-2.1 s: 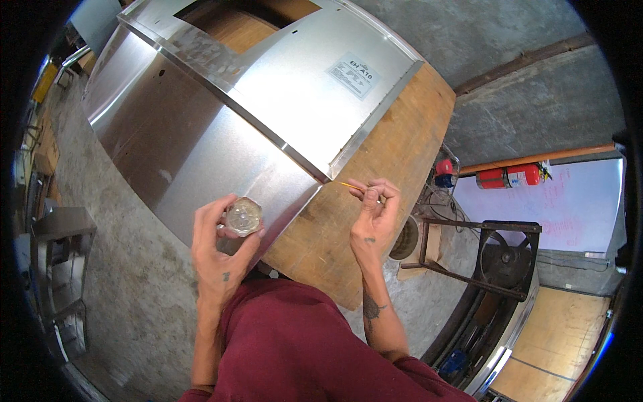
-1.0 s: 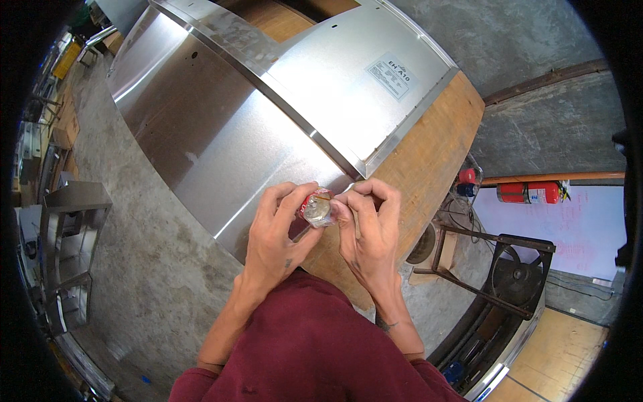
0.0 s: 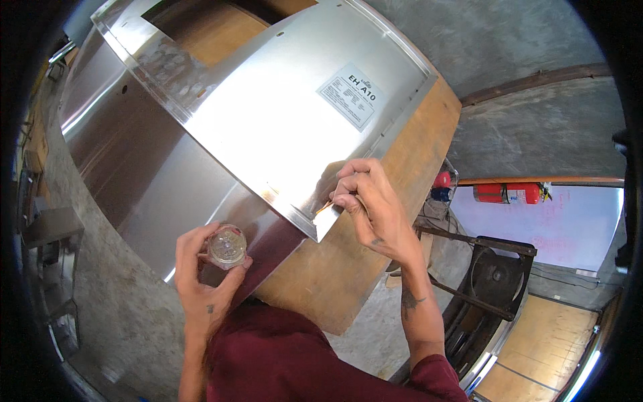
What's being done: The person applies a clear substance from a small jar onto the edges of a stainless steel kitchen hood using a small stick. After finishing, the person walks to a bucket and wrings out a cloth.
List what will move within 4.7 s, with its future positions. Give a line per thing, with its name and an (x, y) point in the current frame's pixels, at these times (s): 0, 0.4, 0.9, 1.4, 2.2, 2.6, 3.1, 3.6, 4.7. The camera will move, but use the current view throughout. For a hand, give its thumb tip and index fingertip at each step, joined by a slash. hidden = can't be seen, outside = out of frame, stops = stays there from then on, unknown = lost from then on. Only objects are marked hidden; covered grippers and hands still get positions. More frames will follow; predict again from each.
small clear jar with red label: (227, 246) (226, 237) (227, 238) (227, 238) (263, 242) (266, 251) (254, 250) (244, 251) (241, 251)
thin orange applicator stick: (329, 205) (324, 207) (326, 208) (326, 207) (293, 242) (271, 243) (346, 199) (339, 193) (336, 196)
left hand: (241, 263)/(216, 226) (244, 258)/(216, 215) (244, 257)/(216, 217) (246, 257)/(216, 218) (266, 261)/(251, 218) (268, 270)/(253, 226) (258, 266)/(240, 228) (254, 263)/(232, 229) (253, 264)/(229, 229)
right hand: (339, 198)/(340, 195) (340, 203)/(337, 200) (336, 205)/(336, 202) (335, 204)/(335, 198) (304, 245)/(310, 234) (279, 253)/(277, 240) (355, 199)/(360, 192) (352, 190)/(353, 177) (347, 191)/(349, 181)

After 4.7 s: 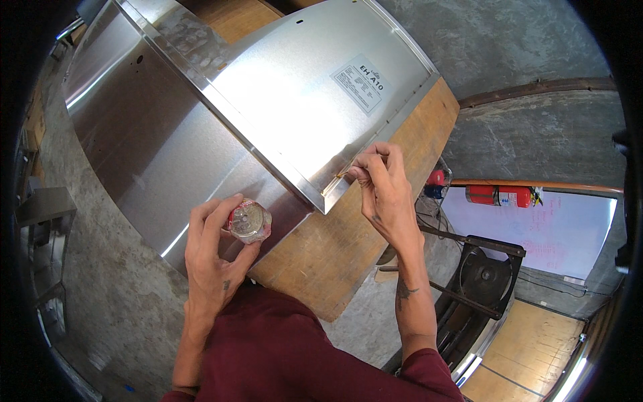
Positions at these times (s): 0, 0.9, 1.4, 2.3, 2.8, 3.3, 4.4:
small clear jar with red label: (249, 221) (264, 222) (275, 231) (263, 228) stops
thin orange applicator stick: (344, 175) (323, 215) (281, 222) (364, 151) stops
left hand: (259, 237)/(241, 198) (268, 239)/(253, 198) (276, 251)/(265, 208) (268, 244)/(252, 208) stops
right hand: (354, 171)/(358, 161) (339, 213)/(342, 204) (296, 236)/(289, 217) (374, 150)/(376, 143) (371, 153)/(373, 146) (371, 154)/(373, 146) (378, 151)/(380, 146)

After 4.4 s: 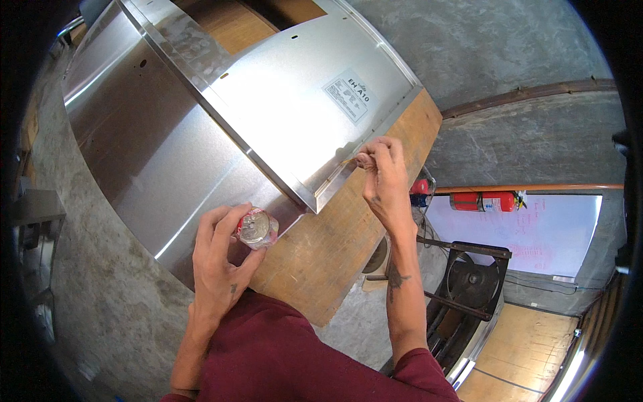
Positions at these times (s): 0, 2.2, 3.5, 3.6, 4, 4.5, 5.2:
thin orange applicator stick: (353, 160) (361, 153) (362, 159) (334, 185) (272, 223) (354, 160) (371, 139)
right hand: (364, 157)/(365, 151) (370, 148)/(372, 146) (375, 158)/(378, 155) (353, 183)/(358, 177) (283, 231)/(283, 215) (370, 161)/(375, 154) (381, 129)/(382, 130)

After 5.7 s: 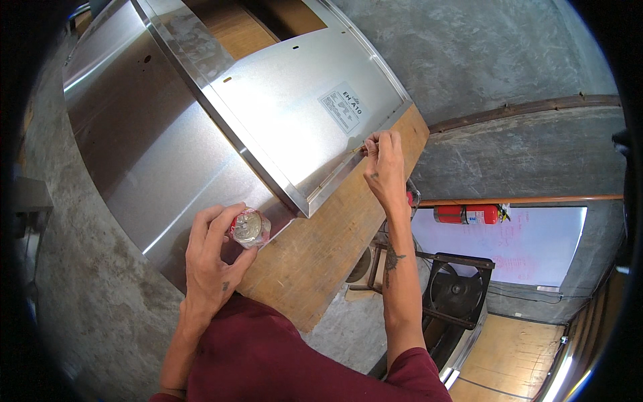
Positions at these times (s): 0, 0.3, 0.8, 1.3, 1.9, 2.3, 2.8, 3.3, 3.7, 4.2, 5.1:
thin orange applicator stick: (362, 149) (361, 149) (362, 148) (350, 161) (264, 222) (337, 173) (373, 141) stops
right hand: (371, 142)/(372, 143) (370, 142)/(371, 142) (369, 143)/(371, 141) (364, 162)/(369, 159) (273, 233)/(274, 216) (353, 174)/(358, 167) (380, 131)/(382, 132) stops

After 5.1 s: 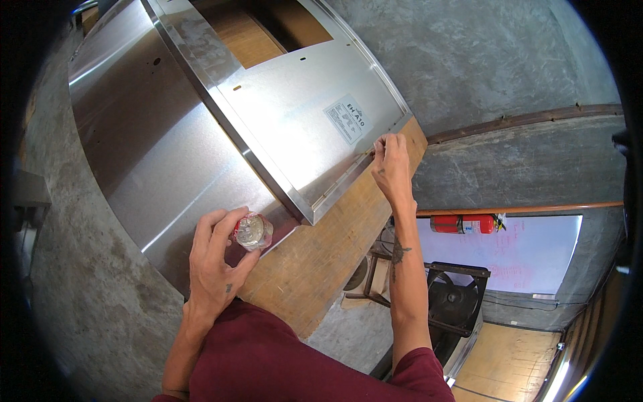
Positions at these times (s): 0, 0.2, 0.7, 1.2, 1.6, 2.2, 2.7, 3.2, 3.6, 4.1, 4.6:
small clear jar with red label: (253, 231) (252, 232) (251, 232) (265, 231) (266, 236) (258, 231) stops
thin orange applicator stick: (373, 151) (372, 150) (378, 151) (298, 224) (275, 229) (388, 144) (379, 146) stops
left hand: (257, 247)/(245, 212) (256, 247)/(244, 212) (254, 246)/(242, 211) (262, 250)/(254, 211) (266, 258)/(256, 216) (258, 248)/(248, 213) (258, 246)/(245, 210) (260, 246)/(247, 209) (259, 247)/(246, 211) (257, 248)/(245, 211) (254, 249)/(246, 212)
right hand: (378, 144)/(381, 143) (377, 143)/(381, 143) (386, 144)/(389, 143) (314, 226)/(320, 216) (282, 236)/(287, 224) (398, 148)/(398, 148) (385, 137)/(390, 138) stops

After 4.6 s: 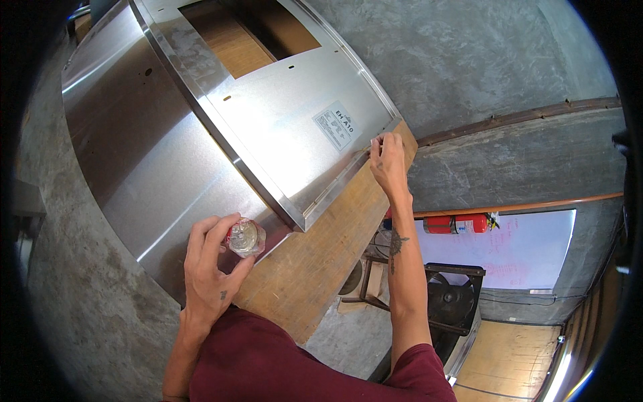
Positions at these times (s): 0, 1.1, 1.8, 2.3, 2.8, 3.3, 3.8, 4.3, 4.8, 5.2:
thin orange applicator stick: (369, 151) (277, 236) (351, 168) (379, 140) (378, 140) (378, 140) (377, 139) (390, 135) (268, 229) (265, 233)
right hand: (374, 141)/(378, 140) (287, 241)/(294, 229) (358, 165)/(363, 163) (385, 130)/(389, 134) (381, 130)/(386, 133) (382, 131)/(387, 132) (382, 131)/(386, 133) (392, 129)/(395, 132) (281, 234)/(287, 220) (276, 237)/(280, 224)

